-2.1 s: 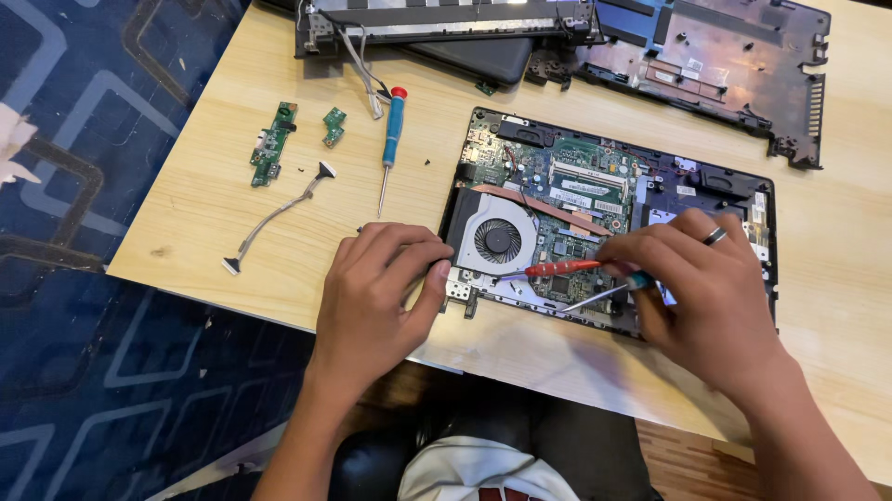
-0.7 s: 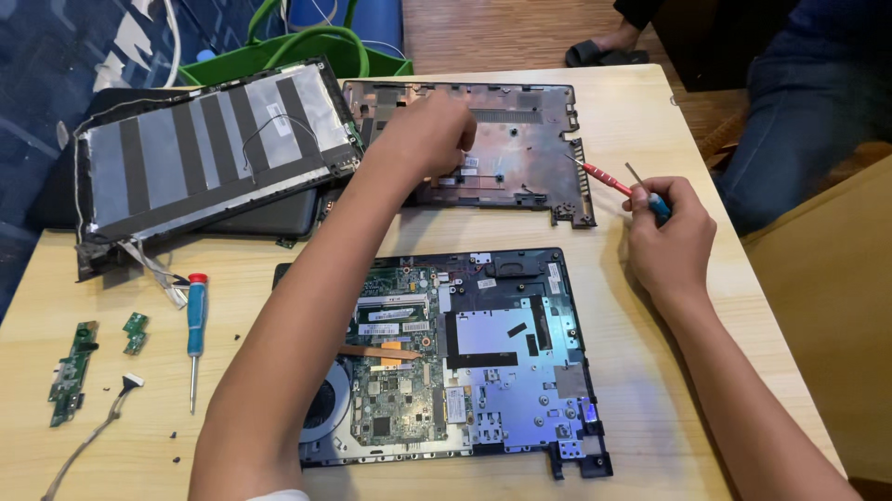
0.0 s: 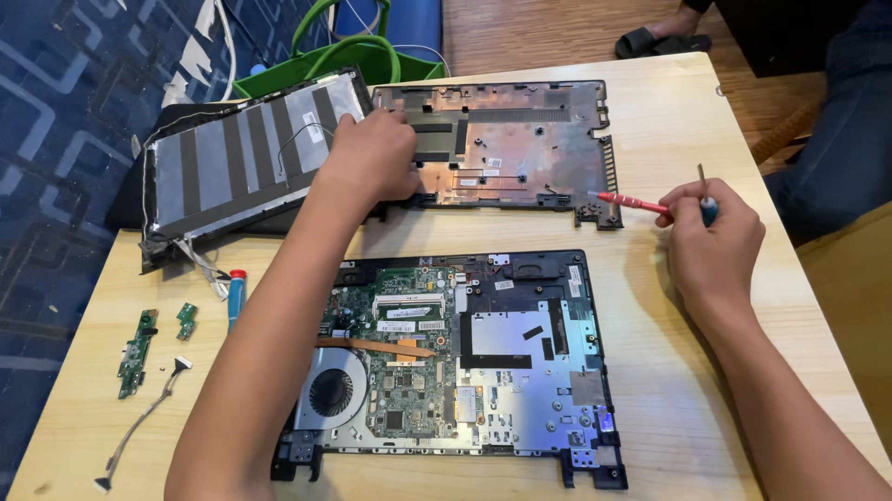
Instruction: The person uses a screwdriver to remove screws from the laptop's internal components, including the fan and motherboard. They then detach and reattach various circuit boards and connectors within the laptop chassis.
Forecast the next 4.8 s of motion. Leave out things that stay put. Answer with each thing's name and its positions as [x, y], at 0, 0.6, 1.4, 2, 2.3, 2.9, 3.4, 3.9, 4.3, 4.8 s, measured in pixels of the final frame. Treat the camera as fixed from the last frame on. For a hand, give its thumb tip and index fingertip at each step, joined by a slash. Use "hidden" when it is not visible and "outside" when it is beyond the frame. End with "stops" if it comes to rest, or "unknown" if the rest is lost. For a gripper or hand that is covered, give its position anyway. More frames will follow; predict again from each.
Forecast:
red precision screwdriver: [644, 206] [617, 235] [585, 260] [585, 260] [575, 257] [296, 436] [297, 434] [299, 426] [312, 424] [215, 464]
teal screwdriver with red cap: [708, 207] [687, 215] [451, 373] [647, 304] [654, 308] [668, 316] stops
left hand: [407, 174]/[397, 164] [411, 173]/[416, 154] [336, 369]/[328, 362] [325, 358]/[323, 353] [328, 358]/[322, 350] [316, 367]/[319, 356] [318, 363]/[322, 355] [324, 356]/[335, 352] [262, 421]/[279, 392] [260, 459]/[266, 441]
right hand: [686, 203]/[660, 208] [670, 214]/[648, 224] [437, 393]/[425, 356] [645, 317]/[649, 301] [614, 253]/[613, 247] [400, 427]/[393, 400] [404, 420]/[398, 394] [398, 418]/[399, 386] [409, 394]/[408, 379] [307, 437]/[314, 415]

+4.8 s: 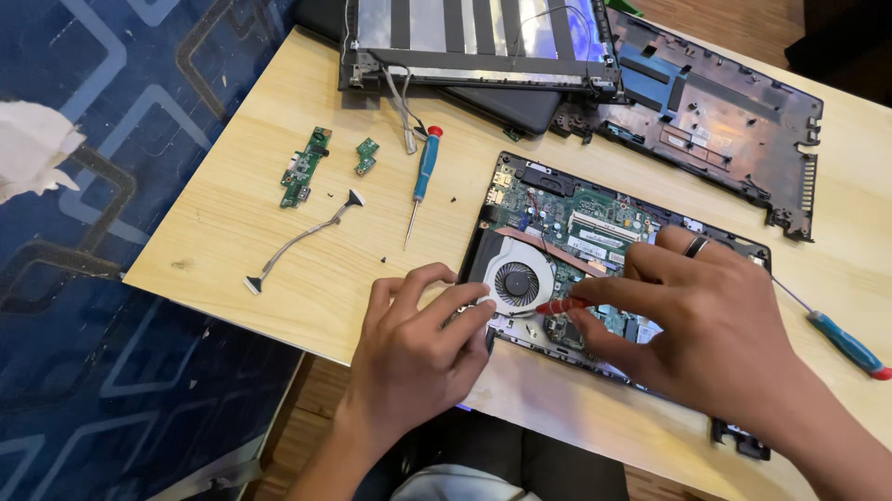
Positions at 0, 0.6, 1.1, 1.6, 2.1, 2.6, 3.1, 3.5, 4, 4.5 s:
red precision screwdriver: [569, 305] [530, 300] [517, 303] [527, 299] [539, 302] [538, 302] [537, 302] [532, 303] [499, 318] [517, 305]
right hand: [568, 317]/[570, 299] [536, 306]/[556, 295] [535, 302]/[556, 297] [549, 296]/[563, 292] [553, 298]/[566, 299] [561, 302]/[568, 290] [557, 302]/[564, 292] [551, 304]/[562, 290] [516, 309]/[536, 307] [530, 292]/[543, 295]

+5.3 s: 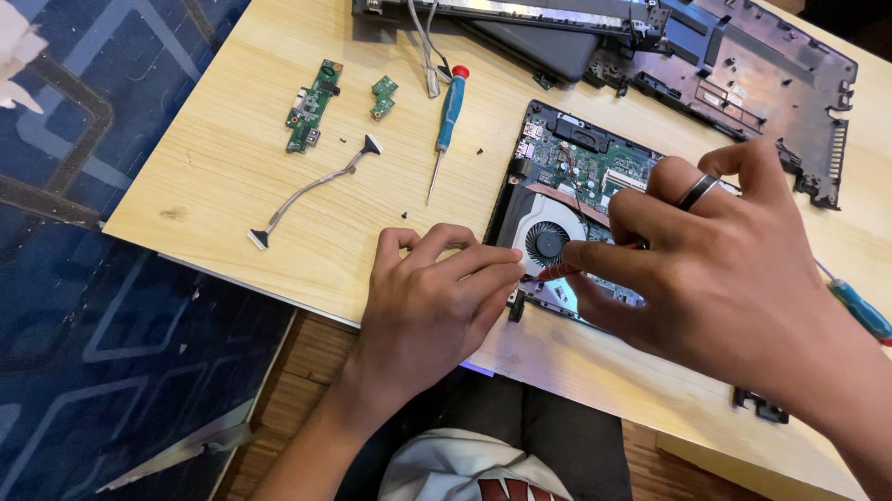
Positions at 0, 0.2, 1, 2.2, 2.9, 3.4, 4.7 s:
red precision screwdriver: [559, 271] [559, 267] [567, 267] [578, 257] hidden hidden [540, 277]
right hand: [558, 254]/[568, 258] [562, 253]/[577, 257] [568, 257]/[585, 255] [588, 257]/[587, 248] [605, 261]/[626, 287] [555, 254]/[567, 280] [582, 259]/[592, 288]

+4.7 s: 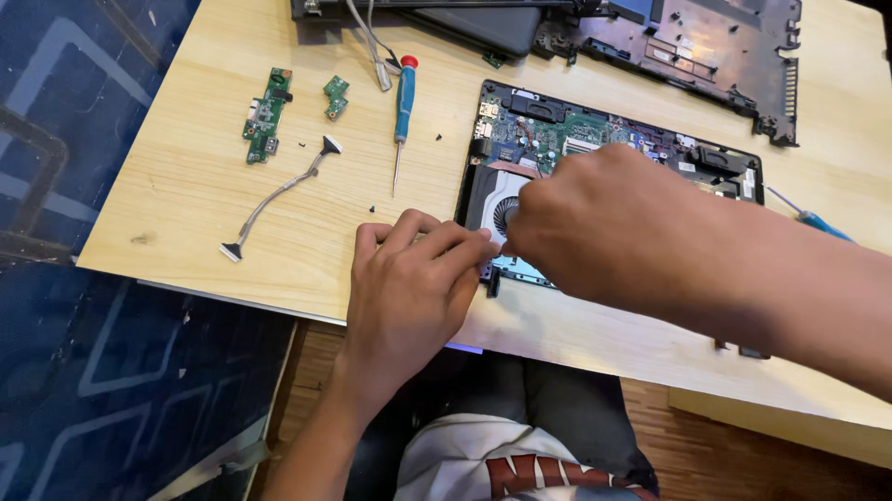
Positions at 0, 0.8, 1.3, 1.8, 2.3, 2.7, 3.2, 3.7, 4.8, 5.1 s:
red precision screwdriver: [507, 249] [519, 250] [523, 249] [527, 247] [531, 245] [577, 249] [744, 162] [772, 141] [818, 151] [818, 152]
left hand: [476, 258]/[496, 250] [476, 260]/[498, 253] [472, 268]/[486, 267] [466, 264]/[493, 247] [470, 263]/[499, 247] [478, 252]/[495, 243] [496, 239]/[497, 240] [559, 159]/[545, 149] [577, 148]/[562, 118] [565, 149]/[563, 121]
right hand: [544, 225]/[558, 253] [526, 247]/[576, 257] [539, 237]/[546, 258] [577, 240]/[543, 241] [527, 245]/[567, 252] [560, 262]/[589, 265] [727, 163]/[727, 158] [773, 150]/[766, 139] [812, 153]/[810, 143] [812, 157]/[809, 151]

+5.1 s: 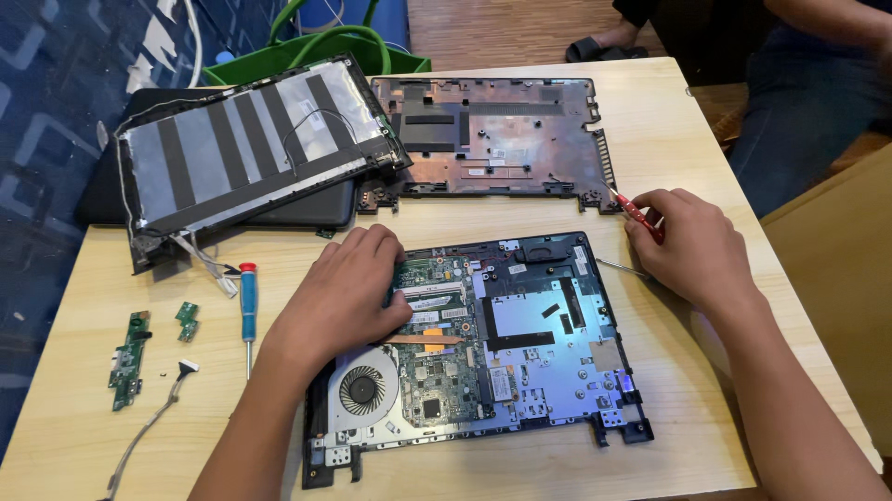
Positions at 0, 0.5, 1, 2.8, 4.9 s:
red precision screwdriver: [637, 214] [641, 214] [640, 220] [634, 242] [634, 242]
laptop screen lid with foil and black strips: [254, 150] [254, 150] [281, 132] [334, 129] hidden
left hand: [398, 295]/[393, 269] [242, 193]/[245, 185] [151, 191]/[153, 205] outside [249, 464]/[213, 419]
right hand: [631, 222]/[634, 212] [640, 224]/[649, 210] [638, 230]/[647, 216] [623, 279]/[616, 244] unknown

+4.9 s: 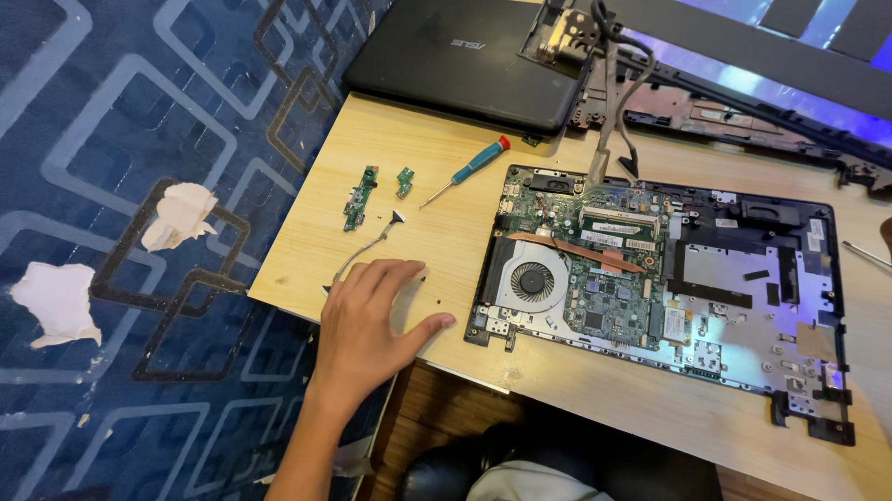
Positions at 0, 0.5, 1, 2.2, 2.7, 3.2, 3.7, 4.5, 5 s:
laptop screen lid with foil and black strips: hidden hidden hidden outside [852, 80] stops
long green circuit board: [360, 198] [360, 198] [360, 198] [367, 182] [359, 164] [524, 215] [530, 112] [739, 305] [769, 355]
left hand: [441, 313]/[424, 267] [422, 268]/[427, 264] [386, 236]/[388, 223] [384, 184]/[359, 177] [376, 170]/[362, 167] [544, 228]/[548, 200] [589, 106]/[581, 89] [764, 261]/[755, 253] [821, 325]/[849, 297]

